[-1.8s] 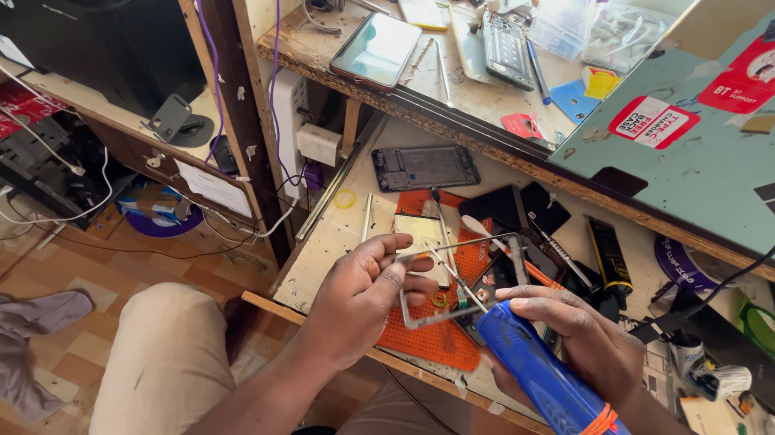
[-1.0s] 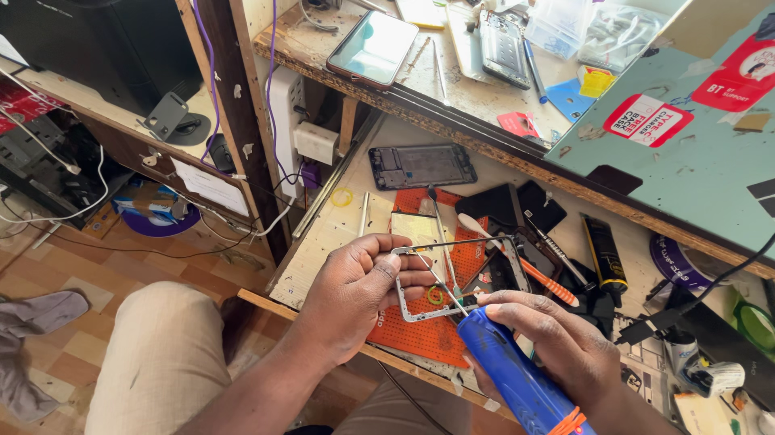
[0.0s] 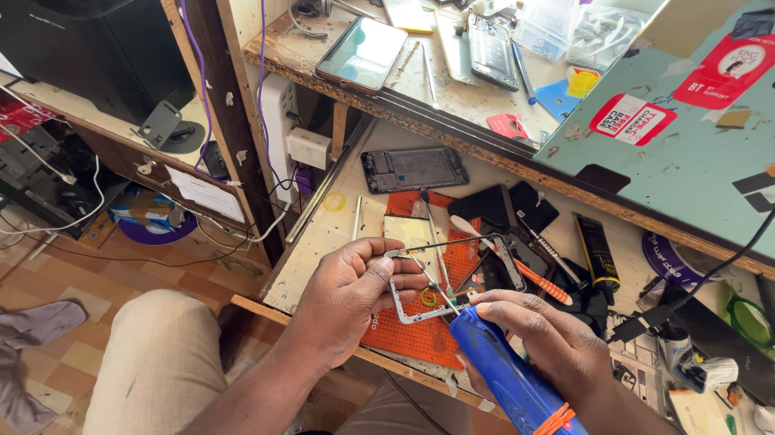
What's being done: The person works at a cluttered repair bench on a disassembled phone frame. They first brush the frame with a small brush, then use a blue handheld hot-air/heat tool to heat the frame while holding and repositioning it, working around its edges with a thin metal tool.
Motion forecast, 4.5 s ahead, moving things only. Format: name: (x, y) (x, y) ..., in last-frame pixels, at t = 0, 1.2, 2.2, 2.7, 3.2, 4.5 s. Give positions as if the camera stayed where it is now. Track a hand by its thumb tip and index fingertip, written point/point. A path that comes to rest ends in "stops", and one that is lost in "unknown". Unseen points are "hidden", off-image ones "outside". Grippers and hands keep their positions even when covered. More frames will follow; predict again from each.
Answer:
thin grey phone frame: (454, 279) (455, 274) (445, 290) (449, 305) (457, 312) (454, 306)
blue soldering iron: (506, 375) (513, 367) (562, 347) (588, 340) (594, 344) (654, 333)
left hand: (386, 256)/(402, 249) (388, 259)/(402, 250) (400, 268)/(406, 248) (406, 277)/(420, 281) (414, 286)/(425, 288) (401, 276)/(410, 284)
right hand: (462, 364)/(480, 304) (466, 351)/(487, 297) (492, 348)/(505, 286) (514, 346)/(516, 282) (530, 356)/(505, 294) (575, 326)/(551, 261)

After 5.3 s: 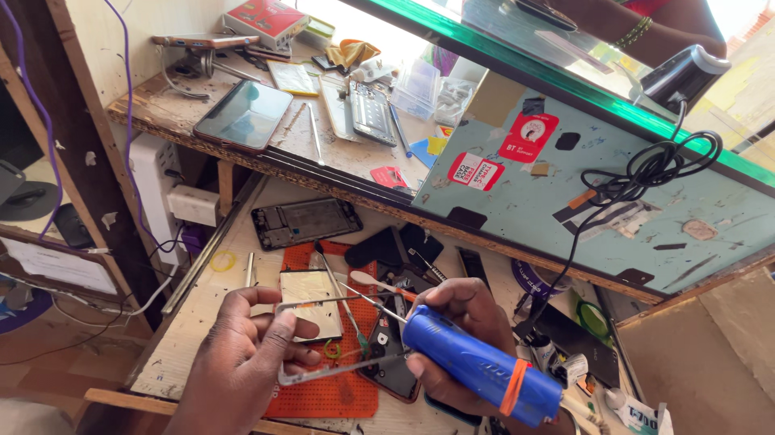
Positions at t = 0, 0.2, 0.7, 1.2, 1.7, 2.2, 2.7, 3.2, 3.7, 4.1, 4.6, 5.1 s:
blue soldering iron: (472, 362) (460, 366) (466, 375) (402, 411) (396, 411) (397, 412) (399, 411) stops
left hand: (286, 311)/(283, 300) (290, 314)/(291, 317) (291, 313)/(302, 304) (279, 298)/(291, 295) (279, 296)/(293, 295) (278, 298)/(291, 296) stops
right hand: (411, 360)/(432, 300) (406, 363)/(425, 306) (404, 367)/(426, 308) (369, 408)/(387, 353) (355, 411)/(374, 354) (361, 415)/(375, 355) (361, 413)/(379, 352) (362, 411)/(379, 348) (366, 407)/(383, 353) (367, 410)/(382, 352) (364, 418)/(380, 354) (364, 416)/(379, 352)

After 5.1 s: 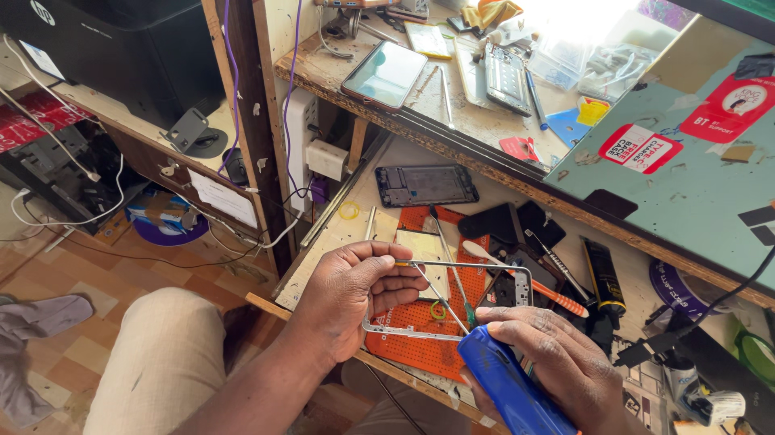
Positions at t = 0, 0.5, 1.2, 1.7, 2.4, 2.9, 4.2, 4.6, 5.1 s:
thin grey phone frame: (448, 301) (450, 305) (445, 296) (445, 298) (443, 297) (443, 299) (441, 295) (441, 295) (447, 323)
blue soldering iron: (510, 387) (505, 387) (520, 384) (525, 384) (530, 384) (541, 384) (540, 383) (542, 382) (528, 386)
left hand: (390, 256)/(408, 256) (394, 258)/(411, 258) (385, 253)/(403, 254) (383, 252)/(403, 254) (383, 253)/(402, 254) (382, 256)/(400, 255) (380, 253)/(398, 252) (379, 253)/(399, 252) (400, 290)/(411, 286)
right hand: (466, 382)/(492, 324) (463, 384)/(489, 326) (478, 366)/(506, 322) (482, 365)/(509, 322) (487, 366)/(515, 320) (493, 371)/(525, 316) (492, 374)/(522, 317) (493, 370)/(524, 314) (484, 388)/(505, 324)

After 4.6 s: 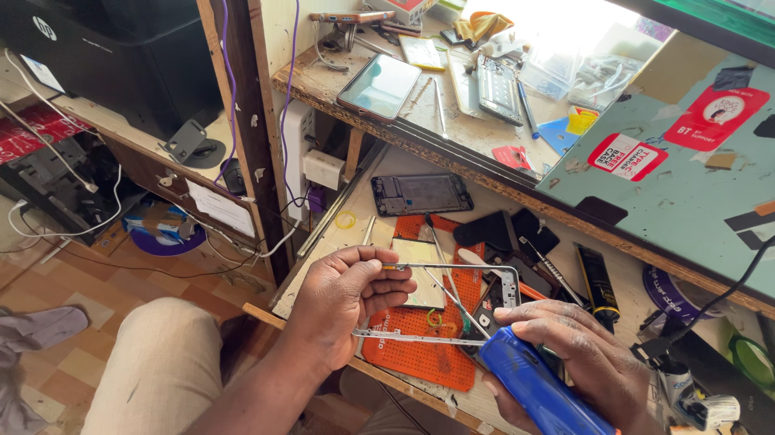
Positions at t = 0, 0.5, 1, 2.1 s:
thin grey phone frame: (437, 302) (443, 330) (443, 341) (454, 301)
blue soldering iron: (536, 387) (522, 391) (587, 385) (605, 314)
left hand: (375, 261)/(395, 260) (396, 297)/(407, 293) (400, 301)/(416, 303) (396, 267)/(411, 262)
right hand: (489, 376)/(517, 320) (480, 394)/(499, 330) (508, 377)/(522, 317) (545, 295)/(553, 247)

